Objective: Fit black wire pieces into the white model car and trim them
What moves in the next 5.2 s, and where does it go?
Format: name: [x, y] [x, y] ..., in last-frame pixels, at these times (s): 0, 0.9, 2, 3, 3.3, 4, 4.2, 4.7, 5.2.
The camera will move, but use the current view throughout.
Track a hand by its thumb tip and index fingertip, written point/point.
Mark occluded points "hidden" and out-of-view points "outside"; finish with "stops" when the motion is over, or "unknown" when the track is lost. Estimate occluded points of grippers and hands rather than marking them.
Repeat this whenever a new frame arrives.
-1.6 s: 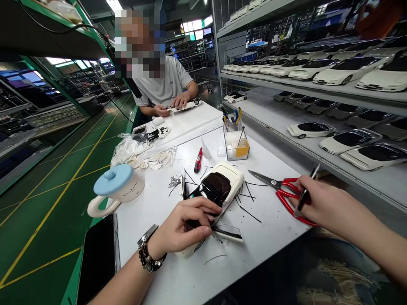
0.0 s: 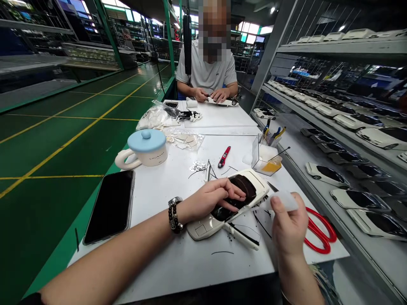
black metal tweezers: [272, 187] [272, 187] [272, 187] [272, 187] [272, 187] [307, 199] [363, 221] [281, 229] [279, 229]
small white glue bottle: [282, 202] [268, 204] [316, 193] [234, 153] stops
left hand: [231, 194]/[233, 199] [234, 195]/[233, 201] [233, 196]/[233, 200] [245, 205]/[239, 212] [249, 199]/[241, 210] [252, 203]/[242, 214] [251, 203]/[241, 215] [250, 202]/[238, 214] [249, 204]/[235, 216]
right hand: [274, 197]/[281, 207] [258, 200]/[264, 207] [316, 184]/[317, 187] [273, 177]/[272, 175] [284, 205]/[277, 200] [302, 205]/[297, 198] [332, 209]/[345, 218] [272, 217]/[276, 230] [270, 217]/[274, 228]

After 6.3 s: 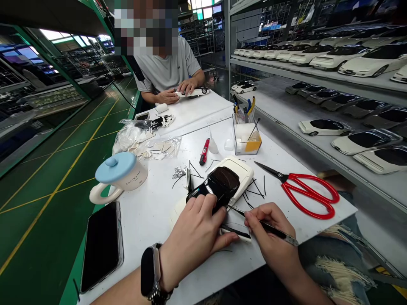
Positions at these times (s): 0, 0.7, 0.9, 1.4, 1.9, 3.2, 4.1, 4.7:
black metal tweezers: [263, 225] [264, 225] [266, 226] [262, 224] [217, 193] hidden [216, 193] [304, 119]
thin black applicator stick: [253, 130] [253, 130] [253, 130] [253, 130] [253, 130] [253, 130] [253, 130] [281, 122]
left hand: [238, 238]/[224, 214] [235, 232]/[222, 215] [235, 231]/[222, 214] [234, 232]/[222, 216] [229, 239]/[220, 229] [225, 240]/[225, 226] [227, 239]/[221, 230] [224, 246]/[217, 230]
right hand: [249, 213]/[257, 222] [250, 214]/[258, 223] [251, 214]/[260, 223] [247, 212]/[255, 222] [226, 203]/[224, 202] [218, 206]/[216, 205] [224, 202]/[225, 202] [275, 124]/[277, 117]

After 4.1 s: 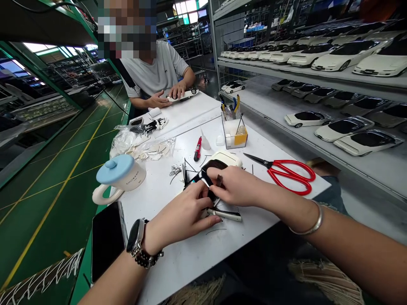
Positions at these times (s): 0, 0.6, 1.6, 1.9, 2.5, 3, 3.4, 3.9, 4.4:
white model car: [211, 175] [211, 175] [211, 175] [211, 175] [211, 175] [210, 180] [215, 178] [229, 218] [211, 201]
black metal tweezers: [207, 180] [275, 111] [312, 135] [261, 188] [255, 188] [282, 111] [250, 129] [273, 217] [250, 211]
thin black applicator stick: [238, 125] [259, 115] [286, 115] [230, 189] [227, 189] [256, 115] [250, 120] [243, 126] [243, 126]
left hand: [219, 218]/[214, 212] [216, 223]/[210, 213] [211, 217]/[208, 207] [210, 212]/[203, 205] [218, 220]/[210, 192] [217, 196]/[213, 167] [224, 194]/[213, 166] [211, 225]/[213, 197] [207, 234]/[187, 196]
right hand: [215, 188]/[216, 187] [253, 117]/[255, 111] [278, 121]/[285, 110] [238, 183]/[240, 177] [236, 184]/[235, 179] [268, 101]/[270, 97] [232, 143]/[230, 131] [252, 228]/[249, 205] [314, 275]/[263, 229]

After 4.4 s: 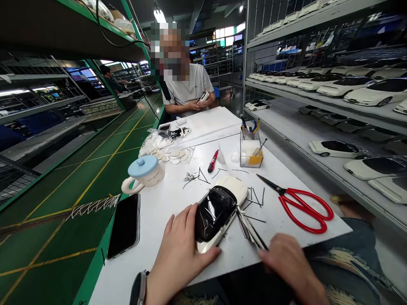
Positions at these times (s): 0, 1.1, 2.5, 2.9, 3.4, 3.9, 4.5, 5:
white model car: [218, 213] [206, 198] [208, 197] [210, 201] stops
black metal tweezers: [252, 232] hidden [225, 199] [230, 198] [222, 237] [224, 240] [221, 218] [221, 224]
left hand: [209, 244]/[197, 204] [192, 212]/[193, 189] [193, 209]/[195, 203] [187, 203]/[190, 201] [185, 203]/[188, 201] [189, 206]/[192, 204] [192, 208]/[194, 206] [196, 208]/[197, 209]
right hand: outside/[262, 252] [210, 214]/[213, 219] [214, 197]/[227, 199] [217, 195]/[228, 197] [215, 221]/[209, 226] [218, 222]/[215, 230] [212, 214]/[216, 220] [212, 222]/[215, 226]

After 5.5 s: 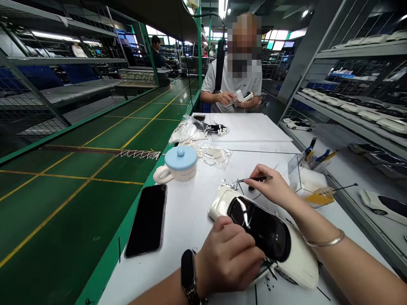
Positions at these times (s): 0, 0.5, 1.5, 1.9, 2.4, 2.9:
black metal tweezers: [256, 179] [246, 175] [245, 173] [245, 172] [245, 169] [240, 167]
right hand: [245, 180]/[254, 181] [239, 177]/[248, 177] [238, 175]/[245, 174] [238, 175]/[246, 173] [240, 171]/[246, 170] [237, 171]/[239, 167]

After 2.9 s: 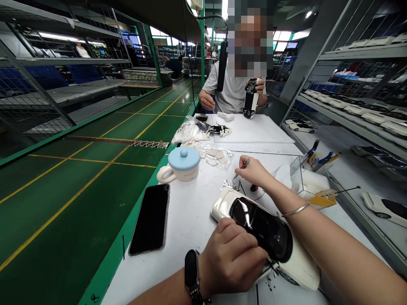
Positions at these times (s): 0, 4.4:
black metal tweezers: [242, 168] [366, 302]
left hand: [260, 254]/[266, 254] [274, 257]/[274, 258]
right hand: [239, 172]/[241, 168] [364, 300]/outside

